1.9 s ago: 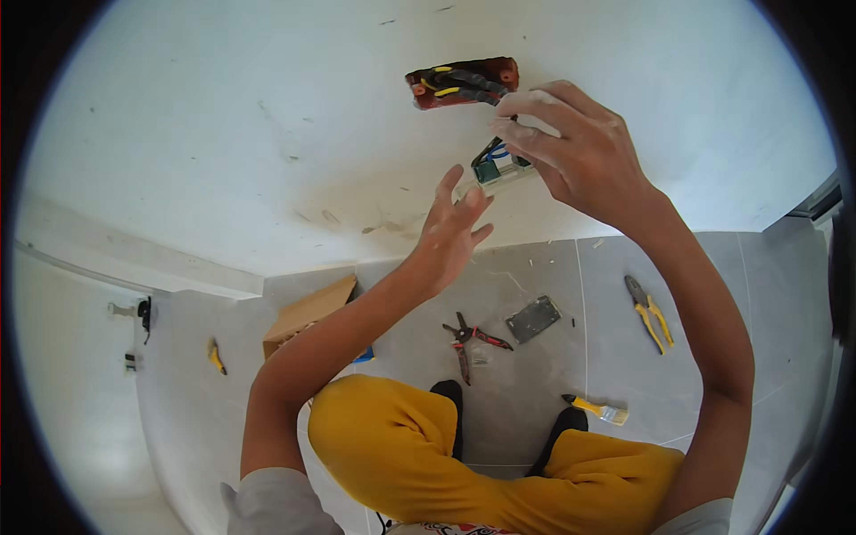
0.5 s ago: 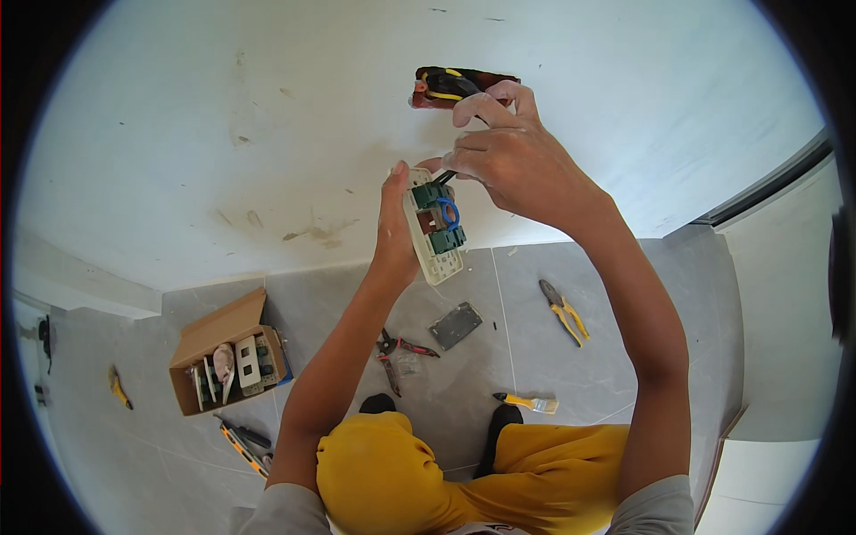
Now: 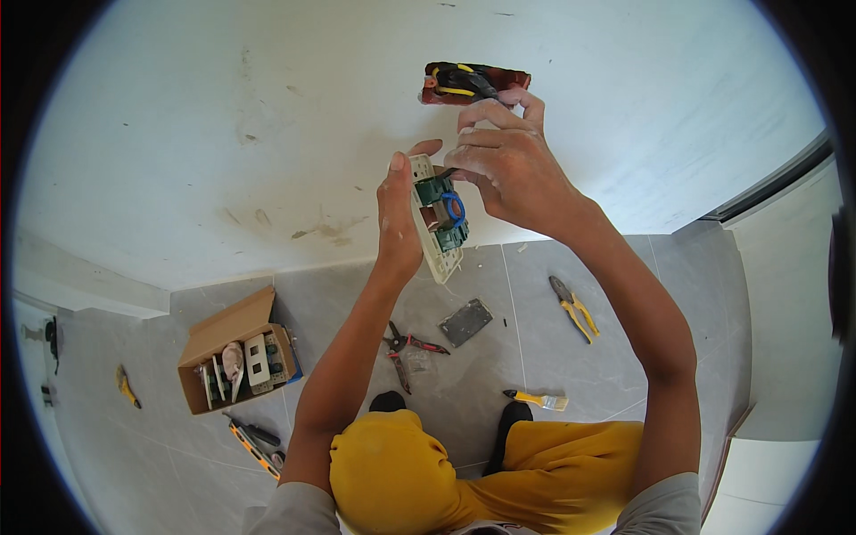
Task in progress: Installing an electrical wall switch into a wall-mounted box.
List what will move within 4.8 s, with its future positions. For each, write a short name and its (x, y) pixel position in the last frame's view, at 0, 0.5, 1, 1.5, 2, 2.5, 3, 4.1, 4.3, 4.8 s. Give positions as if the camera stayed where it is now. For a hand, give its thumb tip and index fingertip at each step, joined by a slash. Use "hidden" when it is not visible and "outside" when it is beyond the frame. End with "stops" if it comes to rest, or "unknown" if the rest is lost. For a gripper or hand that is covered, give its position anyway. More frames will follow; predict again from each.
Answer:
white switch plate with green modules: (437, 217) (440, 213) (459, 204) (448, 201) (459, 198) (460, 204) (476, 208) (497, 198) (503, 194) (456, 205)
black and yellow wire bundle: (468, 82) (468, 84) (463, 76) (455, 85) (453, 86) (452, 79) (471, 79) (455, 70) (457, 83) (444, 82)
left hand: (394, 154)/(442, 148) (388, 153)/(439, 144) (418, 131)/(415, 95) (391, 125)/(406, 60) (395, 121)/(441, 53) (377, 150)/(433, 64) (386, 148)/(415, 63) (363, 141)/(408, 57) (351, 137)/(409, 57) (359, 133)/(397, 58)
right hand: (467, 170)/(451, 167) (457, 169)/(444, 163) (493, 100)/(497, 87) (466, 156)/(469, 83) (473, 145)/(477, 113) (473, 145)/(478, 115) (502, 97)/(490, 89) (503, 160)/(492, 141) (514, 164)/(500, 158) (468, 98)/(467, 94)

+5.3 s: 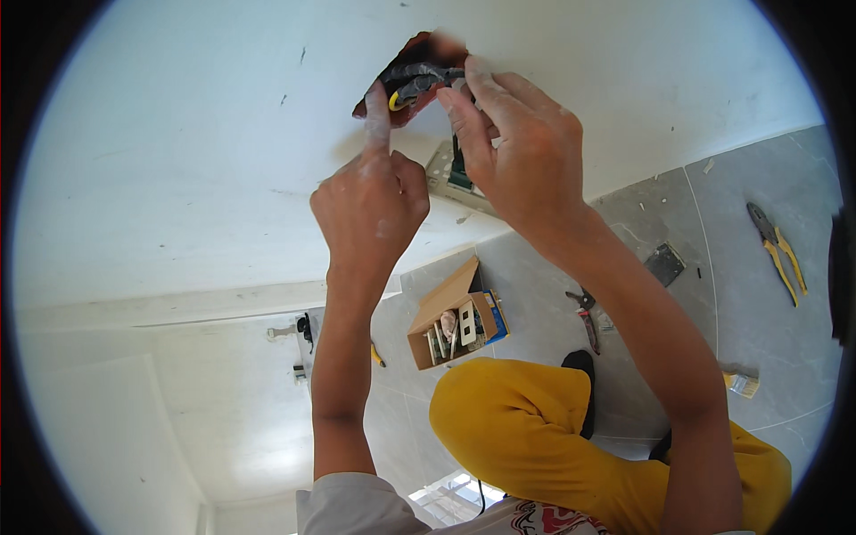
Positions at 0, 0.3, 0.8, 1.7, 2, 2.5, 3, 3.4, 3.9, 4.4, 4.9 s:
white switch plate with green modules: (461, 181) (457, 177) (453, 184) (485, 186) (491, 188) (491, 197) (475, 158) (485, 151) (528, 132) stops
black and yellow wire bundle: (417, 80) (420, 76) (418, 71) (415, 68) (415, 72) (414, 73) (411, 74) (409, 76) (410, 88) (395, 93) (387, 78)
left hand: (392, 161)/(375, 94) (380, 121)/(376, 88) (388, 163)/(385, 88) (381, 161)/(377, 81) (384, 166)/(384, 86) (380, 169)/(390, 79) (360, 139)/(390, 59) (365, 151)/(389, 63) (396, 128)/(390, 99) (426, 161)/(367, 101) (417, 168)/(390, 109)
right hand: (447, 97)/(468, 67) (447, 101)/(467, 71) (452, 106)/(461, 75) (469, 85)/(460, 69) (475, 97)/(462, 69) (461, 86)/(462, 73) (457, 78)/(464, 76) (489, 87)/(471, 56) (493, 125)/(509, 103) (472, 103)/(482, 88) (474, 122)/(461, 91)

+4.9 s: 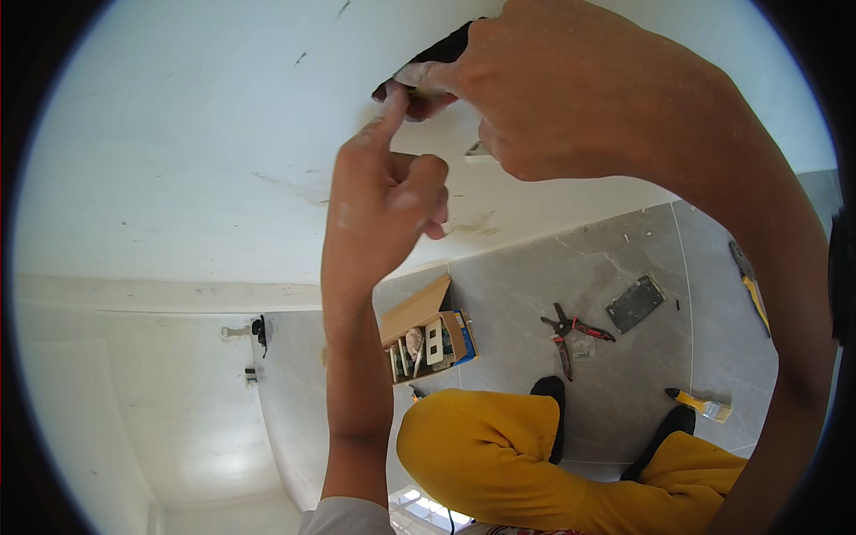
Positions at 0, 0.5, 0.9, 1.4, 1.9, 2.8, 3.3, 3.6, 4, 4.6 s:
white switch plate with green modules: (479, 152) (479, 152) (479, 152) (479, 152) (479, 152) (498, 114) (506, 119) (496, 144) (484, 153) (491, 168)
black and yellow wire bundle: (435, 56) (443, 63) (461, 60) (457, 57) (456, 61) (450, 58) (442, 73) stops
left hand: (428, 169)/(403, 102) (527, 185)/(439, 126) (535, 176)/(465, 106) (506, 154)/(471, 93) (461, 158)/(424, 79) (410, 152)/(411, 74) (484, 143)/(495, 137) (497, 123)/(491, 105) (488, 129)/(503, 115) (519, 165)/(505, 125)
right hand: (519, 126)/(499, 92) (513, 90)/(437, 78) (532, 66)/(452, 56) (493, 73)/(460, 68) (607, 199)/(608, 100) (527, 89)/(526, 54) (553, 125)/(547, 69) (581, 62)/(589, 20) (543, 72)/(549, 52) (557, 75)/(537, 60)

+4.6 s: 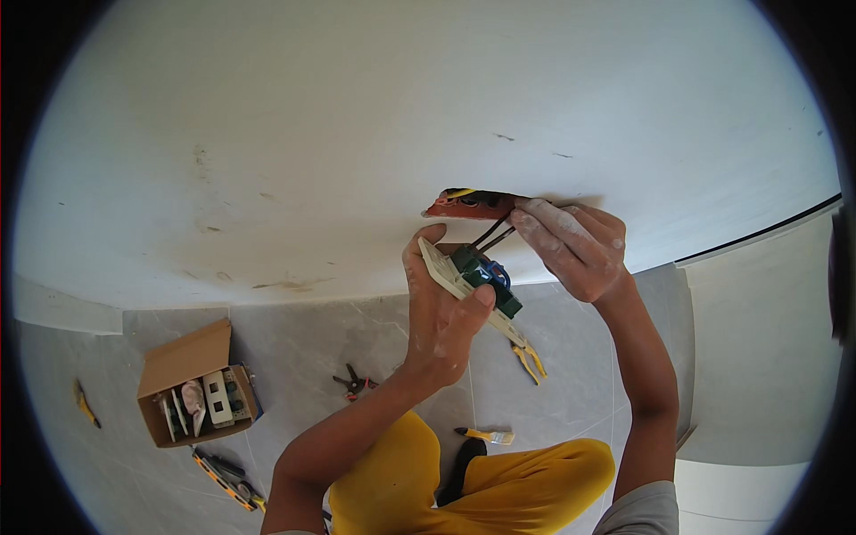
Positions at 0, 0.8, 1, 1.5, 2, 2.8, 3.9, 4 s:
white switch plate with green modules: (473, 285) (484, 277) (478, 278) (483, 276) (477, 246) (459, 224) (464, 259) (472, 262)
left hand: (487, 287)/(440, 229) (511, 298)/(460, 228) (502, 296)/(451, 227) (483, 281)/(443, 225) (471, 246)/(426, 208) outside (454, 242)/(387, 216) (438, 239)/(387, 216)
right hand: (521, 228)/(526, 219) (523, 206)/(525, 209) (522, 229)/(521, 222) (522, 236)/(551, 230) (495, 263)/(512, 248) (490, 236)/(501, 219) (493, 282)/(506, 266) (521, 275)/(523, 251)

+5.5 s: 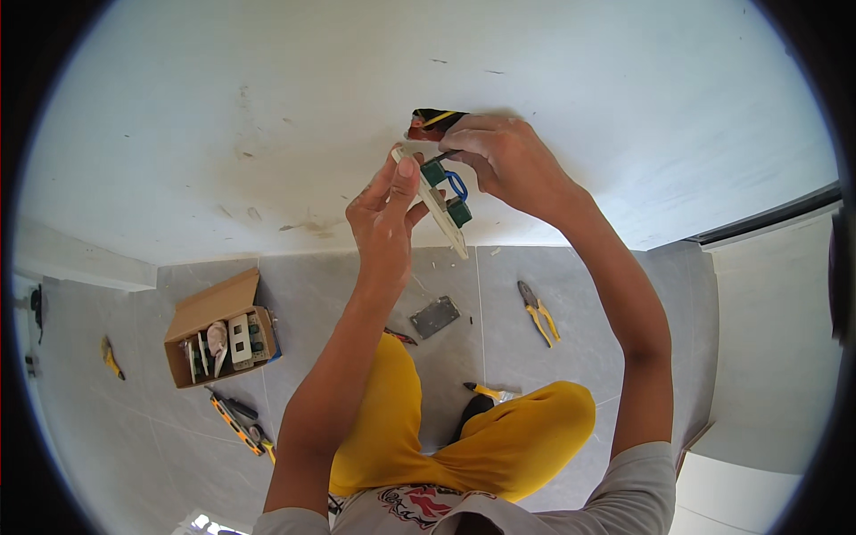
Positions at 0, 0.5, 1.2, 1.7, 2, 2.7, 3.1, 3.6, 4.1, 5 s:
white switch plate with green modules: (436, 199) (438, 197) (433, 182) (433, 182) (433, 182) (427, 176) (442, 186) stops
black and yellow wire bundle: (441, 122) (447, 119) (452, 117) (464, 122) (438, 100) (452, 107) (420, 91) (437, 103) stops
left hand: (407, 160)/(411, 147) (410, 161)/(414, 150) (347, 147)/(434, 97) (357, 142)/(429, 88) (347, 145)/(427, 87) (349, 150)/(418, 85) (330, 142)/(395, 84) (333, 133)/(394, 88) (334, 133)/(426, 91) (332, 156)/(427, 91)
right hand: (466, 157)/(449, 145) (454, 165)/(435, 151) (516, 163)/(495, 133) (509, 186)/(494, 156) (503, 189)/(489, 168) (459, 186)/(466, 125) (476, 174)/(462, 140) (454, 166)/(457, 118) (461, 163)/(460, 121) (463, 177)/(463, 122)

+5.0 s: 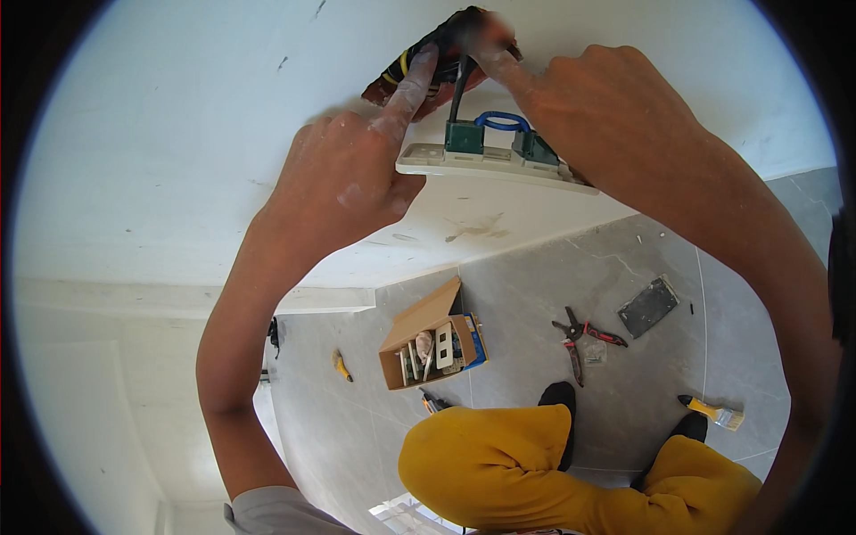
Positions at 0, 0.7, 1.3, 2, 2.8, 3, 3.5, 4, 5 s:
white switch plate with green modules: (496, 158) (496, 158) (472, 98) (444, 81) (468, 84) (452, 78) (434, 78) (441, 74) (519, 82)
black and yellow wire bundle: (439, 56) (445, 58) (459, 55) (457, 58) stops
left hand: (387, 177)/(421, 54) (367, 145)/(385, 78) (457, 156)/(411, 92) (433, 112)/(383, 106) (471, 111)/(391, 118) (467, 109)/(372, 113) (467, 101)/(386, 80) (466, 93)/(389, 71) (490, 156)/(446, 139)
right hand: (568, 120)/(506, 50) (547, 197)/(521, 110) (527, 91)/(518, 39) (492, 63)/(518, 16) (538, 95)/(565, 36) (521, 71)/(567, 4) (497, 75)/(479, 17) (499, 81)/(487, 13) (551, 99)/(537, 14)

